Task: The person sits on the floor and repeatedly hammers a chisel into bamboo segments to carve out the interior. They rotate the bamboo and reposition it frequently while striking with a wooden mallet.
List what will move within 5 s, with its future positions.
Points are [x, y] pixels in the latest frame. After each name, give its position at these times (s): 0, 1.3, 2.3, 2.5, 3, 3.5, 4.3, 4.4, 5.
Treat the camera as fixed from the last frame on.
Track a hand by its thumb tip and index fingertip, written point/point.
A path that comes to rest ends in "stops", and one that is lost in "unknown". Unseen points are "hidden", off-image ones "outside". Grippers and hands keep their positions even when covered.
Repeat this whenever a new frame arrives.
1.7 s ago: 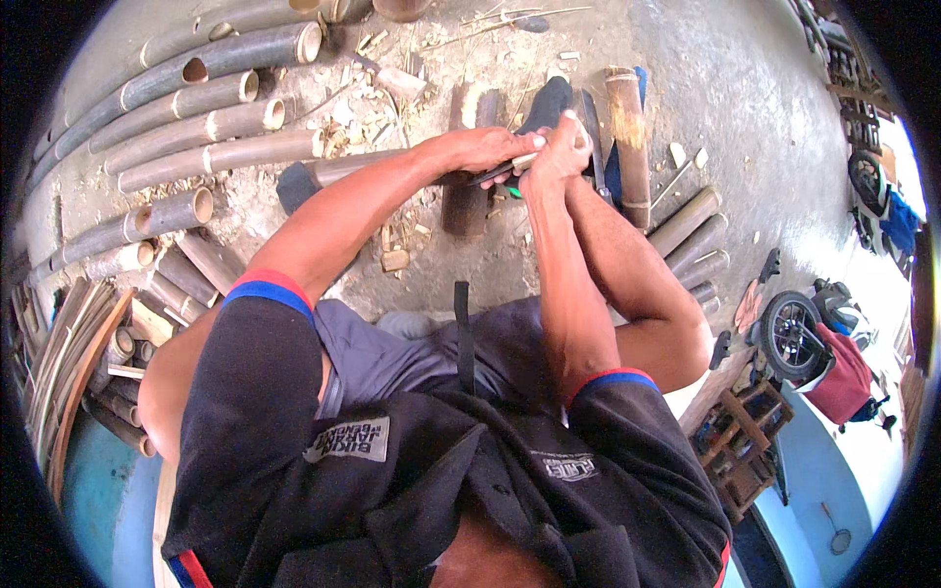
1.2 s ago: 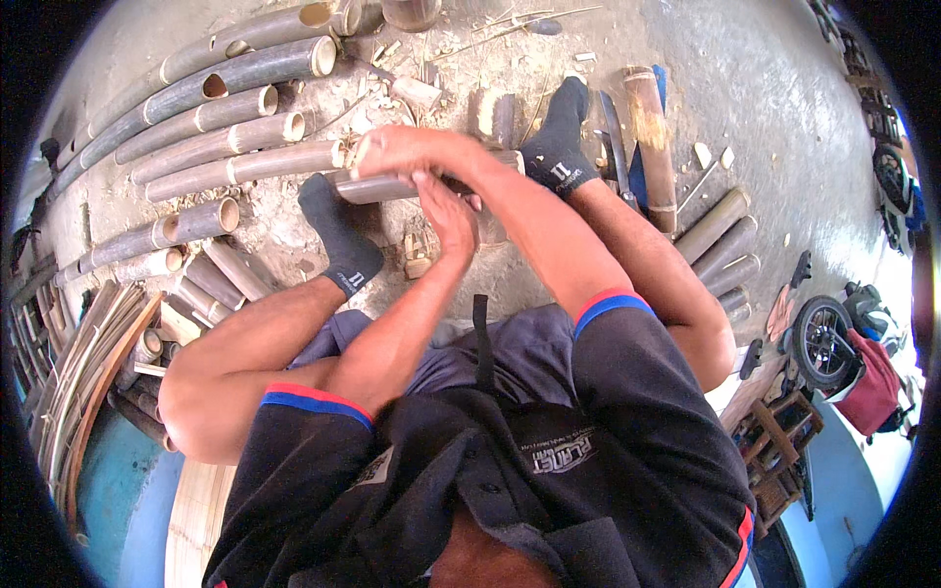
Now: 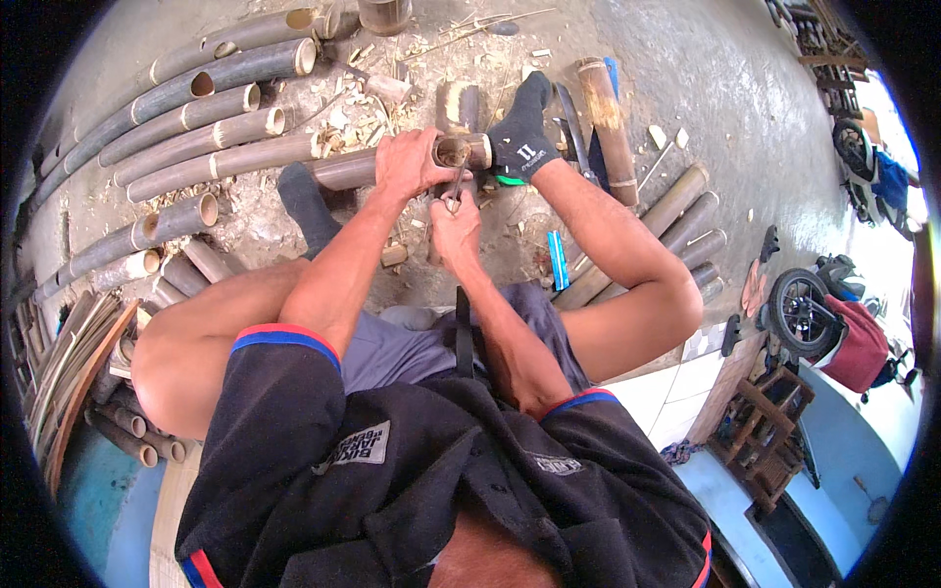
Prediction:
curved carving knife with wooden handle: [451, 206] [404, 183] [423, 254] [435, 250] [436, 248] [433, 247] [451, 276] stops
brown bamboo pole with whittled end: [226, 162] [226, 162] [190, 169] [168, 147] [284, 77] [392, 65] [474, 74] [440, 71] [505, 109]
left hand: [466, 180]/[439, 140] [412, 162]/[409, 146] [189, 148]/[199, 156] [189, 121]/[204, 107] [303, 51]/[303, 46] [461, 89]/[414, 68] [524, 123]/[491, 80] [486, 115]/[451, 79] [528, 140]/[494, 83]
right hand: [437, 202]/[446, 199] [410, 151]/[403, 160] [421, 270]/[435, 252] [430, 267]/[445, 251] [425, 262]/[440, 250] [422, 260]/[433, 248] [493, 180]/[508, 155] [560, 140]/[586, 91] [787, 141]/[811, 100]

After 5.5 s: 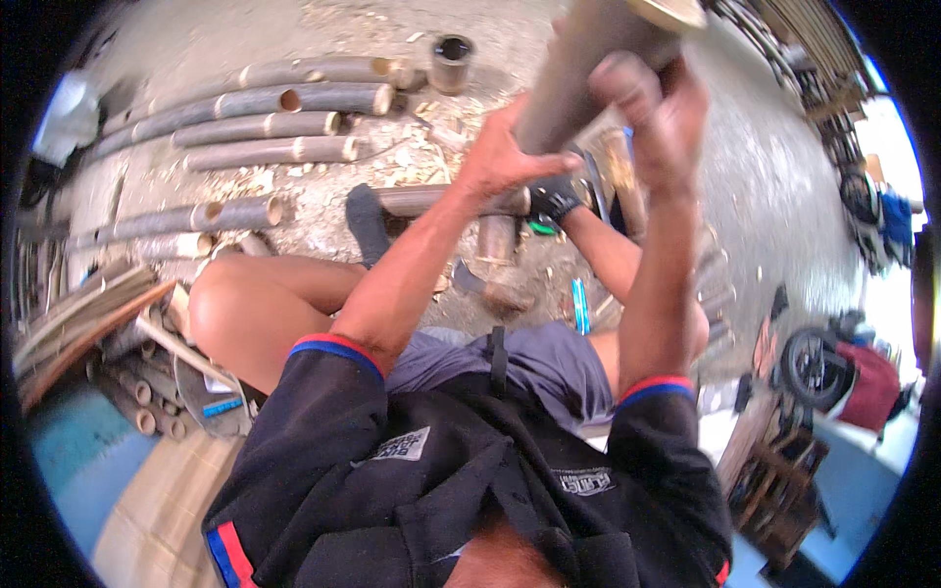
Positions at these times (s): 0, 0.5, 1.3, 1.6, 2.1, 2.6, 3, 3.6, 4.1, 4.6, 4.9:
curved carving knife with wooden handle: [491, 290] [491, 290] [517, 275] [495, 240] [527, 232] [549, 208] [554, 196] [491, 220] [480, 216] [540, 219] [550, 206]
short bamboo tube with carved side hole: [441, 200] [441, 200] [441, 200] [461, 196] stops
brown bamboo pole with whittled end: [566, 96] [469, 94] [337, 168] [347, 167] stops
left hand: [576, 169]/[557, 111] [479, 69]/[468, 68] [388, 133]/[360, 120] [499, 224]/[495, 189] [514, 215]/[492, 189] [524, 212]/[493, 194] [519, 209]/[494, 193] [499, 211]/[489, 188] [492, 214]/[487, 188] [515, 207]/[484, 188] [498, 220]/[479, 191]
right hand: [586, 46]/[600, 26] [495, 59]/[527, 27] [505, 271]/[507, 266] [483, 239]/[488, 237] [508, 241]/[508, 239] [531, 227]/[530, 233] [538, 220]/[544, 223] [469, 224]/[473, 229] [479, 213]/[477, 217] [520, 236]/[526, 237] [531, 228]/[534, 222]

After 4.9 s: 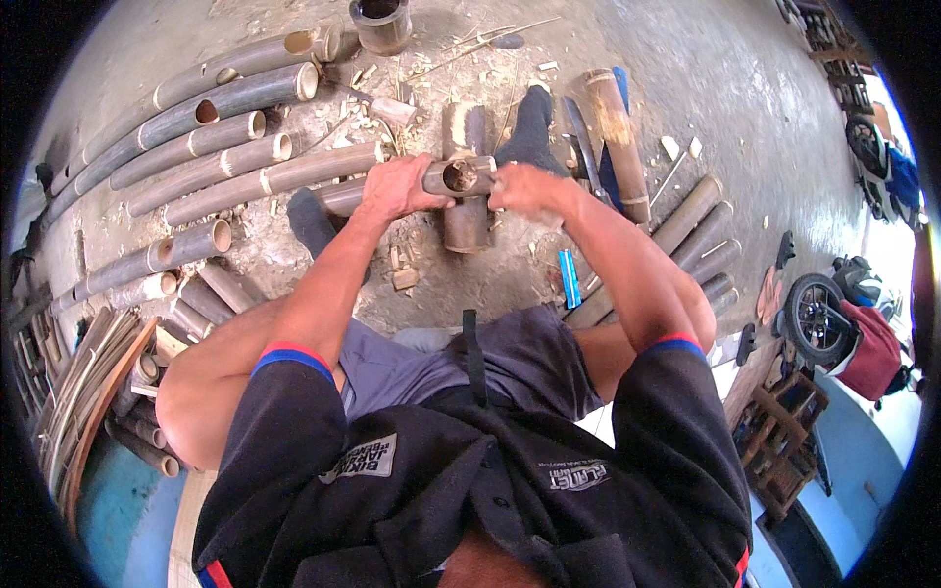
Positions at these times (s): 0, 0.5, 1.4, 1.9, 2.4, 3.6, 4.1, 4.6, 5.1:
curved carving knife with wooden handle: [512, 188] [423, 219] [441, 275] [448, 255] [457, 273] stops
brown bamboo pole with whittled end: [273, 178] [273, 178] [277, 177] [222, 148] [335, 111] [471, 106] [472, 95] [473, 140] [402, 41]
left hand: [453, 203]/[428, 168] [435, 196]/[419, 171] [257, 166]/[246, 199] [193, 146]/[211, 122] [368, 128]/[388, 84] [520, 152]/[480, 106] [514, 150]/[474, 106] [515, 149]/[478, 119] [439, 17]/[406, 1]
right hand: [494, 205]/[498, 194] [412, 196]/[415, 202] [433, 294]/[445, 271] [436, 274]/[449, 252] [472, 304]/[488, 284] [433, 21]/outside [294, 35]/outside unknown

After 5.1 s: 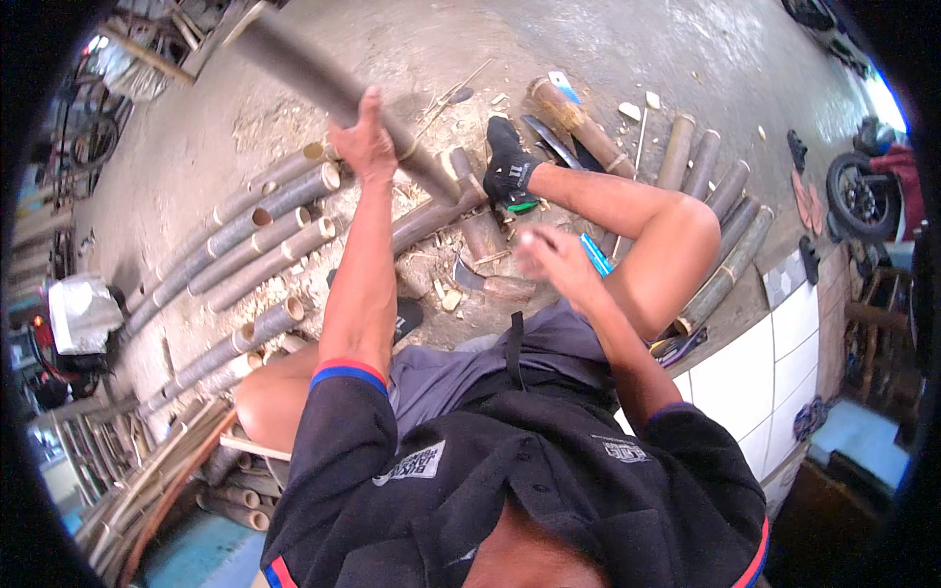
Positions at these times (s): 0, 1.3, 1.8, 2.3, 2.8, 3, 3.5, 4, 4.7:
short bamboo tube with carved side hole: [426, 219] [426, 219] [426, 219] [414, 229] [391, 218] [362, 184] [397, 216] [402, 222] [390, 231]
brown bamboo pole with whittled end: [357, 110] [372, 125] [328, 122] [679, 121] [732, 208] hidden hidden hidden hidden
left hand: [373, 90]/[357, 92] [400, 138]/[357, 121] [284, 113]/[291, 104] [414, 197]/[434, 213] [394, 208]/[384, 218] [364, 170]/[347, 177] [418, 237]/[414, 196] [437, 239]/[420, 205] [444, 241]/[426, 209]
right hand: [527, 236]/[517, 238] [302, 144]/[298, 84] [319, 150]/[308, 58] [693, 159]/[722, 159] [734, 206]/[729, 217] [699, 156]/[694, 148] [473, 253]/[502, 222] [475, 245]/[503, 216] [483, 249]/[510, 217]

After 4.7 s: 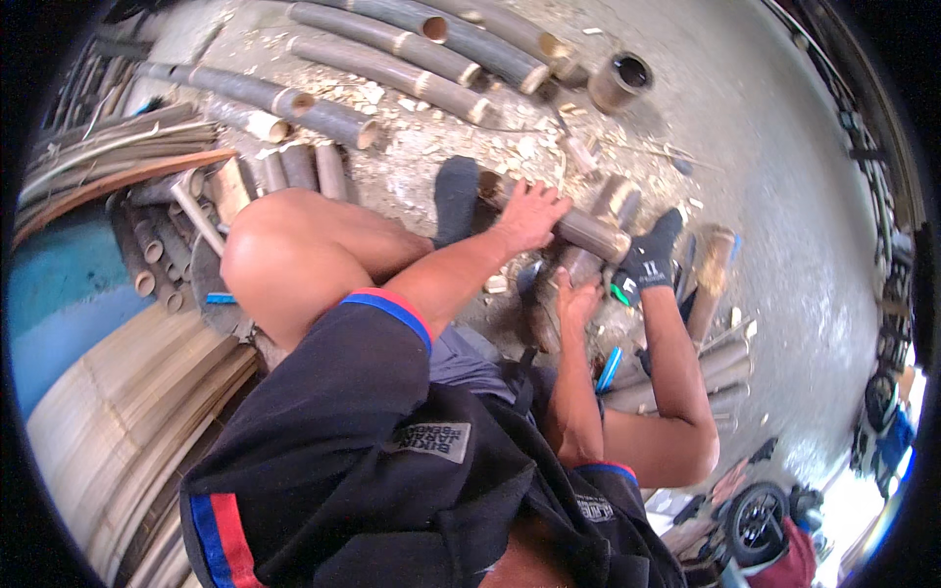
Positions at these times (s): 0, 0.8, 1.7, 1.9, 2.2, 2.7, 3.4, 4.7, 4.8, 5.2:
curved carving knife with wooden handle: [537, 306] [537, 306] [537, 306] hidden hidden hidden hidden [542, 293] [540, 296] [576, 345]
short bamboo tube with carved side hole: [554, 216] [573, 233] stops
brown bamboo pole with pale node: [394, 73] [394, 73] [394, 73] [394, 73] [394, 73] [394, 73] [363, 66] outside [502, 11] [671, 192]
left hand: [548, 237]/[568, 201] [334, 96]/[325, 75] [360, 235]/[335, 229] [368, 241]/[340, 234] [359, 258]/[325, 250] [330, 286]/[306, 291] [476, 89]/[455, 75] unknown
right hand: [559, 271]/[601, 275] [562, 268]/[603, 270] [566, 267]/[597, 267] [567, 264]/[594, 261] [570, 266]/[591, 261] [570, 265]/[598, 263] [623, 243]/[638, 241] [531, 298]/[548, 293] [529, 294]/[544, 293] [576, 324]/[570, 313]

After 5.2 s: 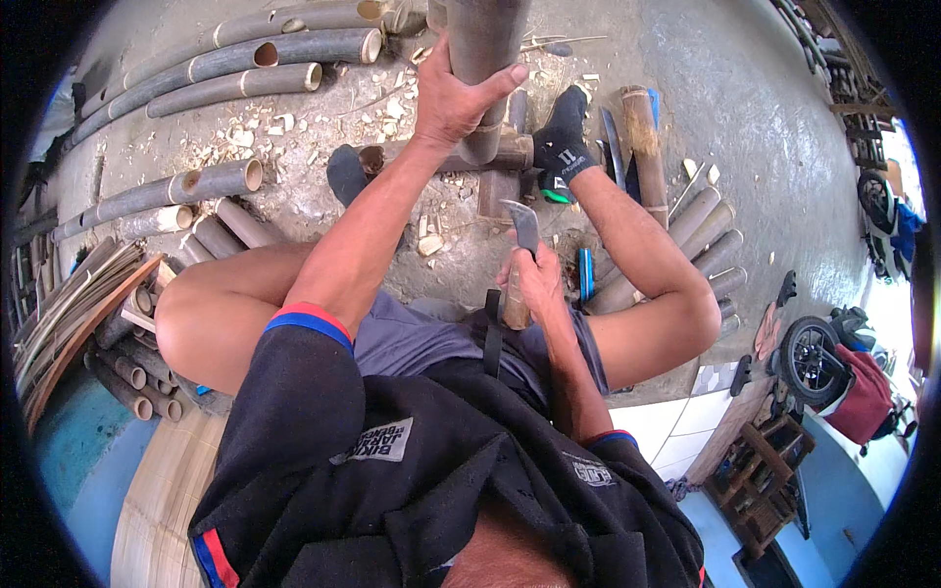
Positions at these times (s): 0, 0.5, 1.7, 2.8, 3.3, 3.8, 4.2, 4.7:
curved carving knife with wooden handle: [520, 265] [515, 259] [477, 258] [489, 242] [507, 48] outside outside [570, 212]
brown bamboo pole with pale node: [485, 59] [491, 66] [271, 132] [271, 99] stops
battered bamboo mallet: [645, 153] [645, 153] [645, 153] [645, 153] [645, 153] [643, 148] [656, 133] [698, 211]
left hand: [526, 74]/[489, 38] [524, 73]/[493, 52] [273, 111]/[259, 144] [537, 204]/[540, 166] [537, 65]/[518, 73] outside outside [573, 230]/[567, 201]
right hand: [515, 245]/[507, 237] [512, 235]/[507, 255] [469, 271]/[480, 258] [491, 263]/[500, 245] [662, 194]/[677, 187] [629, 191]/[650, 180] [654, 161]/[657, 169] [672, 274]/[652, 243]

